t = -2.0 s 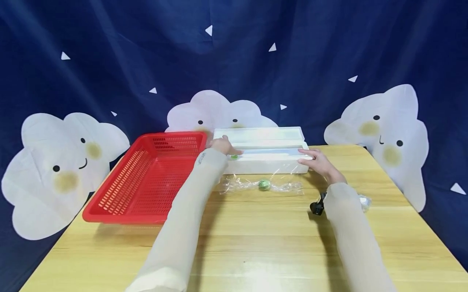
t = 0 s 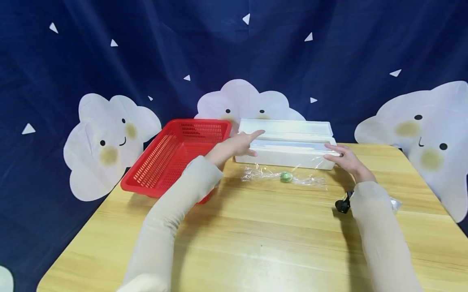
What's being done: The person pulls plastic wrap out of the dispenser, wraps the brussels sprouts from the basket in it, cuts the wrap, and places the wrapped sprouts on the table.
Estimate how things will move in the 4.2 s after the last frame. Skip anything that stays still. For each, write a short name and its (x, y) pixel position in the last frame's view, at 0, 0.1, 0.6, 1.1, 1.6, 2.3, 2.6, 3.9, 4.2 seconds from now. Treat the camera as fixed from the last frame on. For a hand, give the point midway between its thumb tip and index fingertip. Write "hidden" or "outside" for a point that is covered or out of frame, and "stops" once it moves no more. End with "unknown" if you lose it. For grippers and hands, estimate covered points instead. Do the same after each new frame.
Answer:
green brussels sprout: (286, 177) (286, 177) (286, 177) (286, 177) (285, 176) (284, 181) (285, 181) (286, 187) (285, 193)
clear plastic wrap sheet: (288, 176) (288, 176) (288, 176) (291, 177) (284, 174) (284, 178) (284, 178) (284, 185) (283, 190)
left hand: (261, 144) (264, 148) (268, 178) (274, 176) (273, 178) (275, 183) (275, 184) (275, 194) (274, 198)
right hand: (326, 150) (326, 150) (328, 149) (322, 147) (285, 179) (287, 183) (287, 183) (289, 190) (288, 197)

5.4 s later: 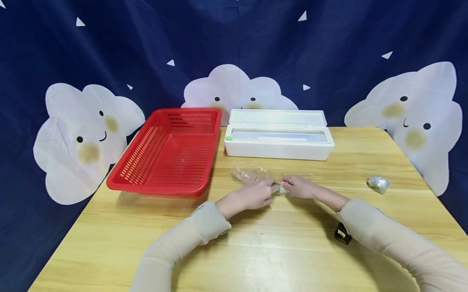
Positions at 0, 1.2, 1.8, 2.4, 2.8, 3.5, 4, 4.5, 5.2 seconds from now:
green brussels sprout: (281, 189) (277, 179) (280, 172) (284, 175) (285, 175) (282, 173) (280, 172) (280, 174) (283, 175)
clear plastic wrap sheet: (279, 186) (277, 178) (280, 172) (286, 175) (284, 174) (281, 172) (278, 171) (278, 174) (284, 176)
left hand: (275, 192) (277, 181) (277, 178) (280, 181) (283, 183) unknown
right hand: (281, 187) (278, 180) (279, 177) (307, 185) (292, 179) unknown

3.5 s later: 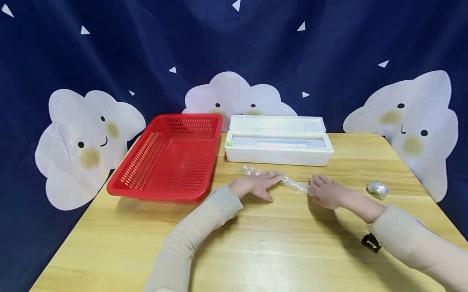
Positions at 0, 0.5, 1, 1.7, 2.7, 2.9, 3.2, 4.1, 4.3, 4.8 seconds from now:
green brussels sprout: (282, 179) (280, 178) (280, 180) (283, 181) (289, 192) (286, 208) (287, 210) (289, 203) stops
clear plastic wrap sheet: (281, 178) (278, 177) (278, 179) (285, 181) (288, 192) (285, 208) (286, 209) (289, 198) stops

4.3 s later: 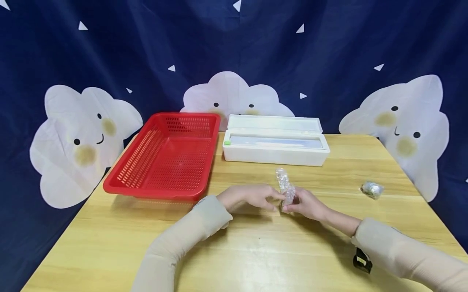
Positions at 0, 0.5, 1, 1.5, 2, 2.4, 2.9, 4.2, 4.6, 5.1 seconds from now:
green brussels sprout: (287, 204) (286, 205) (286, 206) (288, 207) (285, 209) (284, 209) (283, 209) (285, 199) (286, 196) (283, 189)
left hand: (282, 206) (283, 210) (286, 210) (285, 207) (284, 206) (280, 199) (280, 202) (285, 201) (284, 200) (277, 189)
right hand: (282, 206) (282, 206) (287, 198) (285, 208) (285, 210) (285, 212) (281, 208) (283, 190) (287, 190) (283, 190)

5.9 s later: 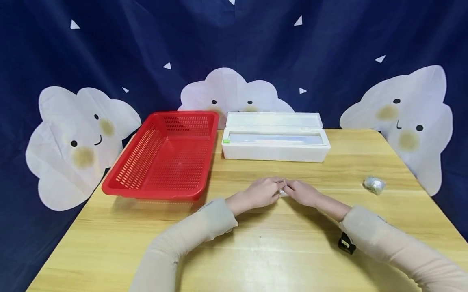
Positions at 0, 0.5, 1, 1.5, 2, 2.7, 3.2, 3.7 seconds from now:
right hand: (280, 183) (282, 188) stops

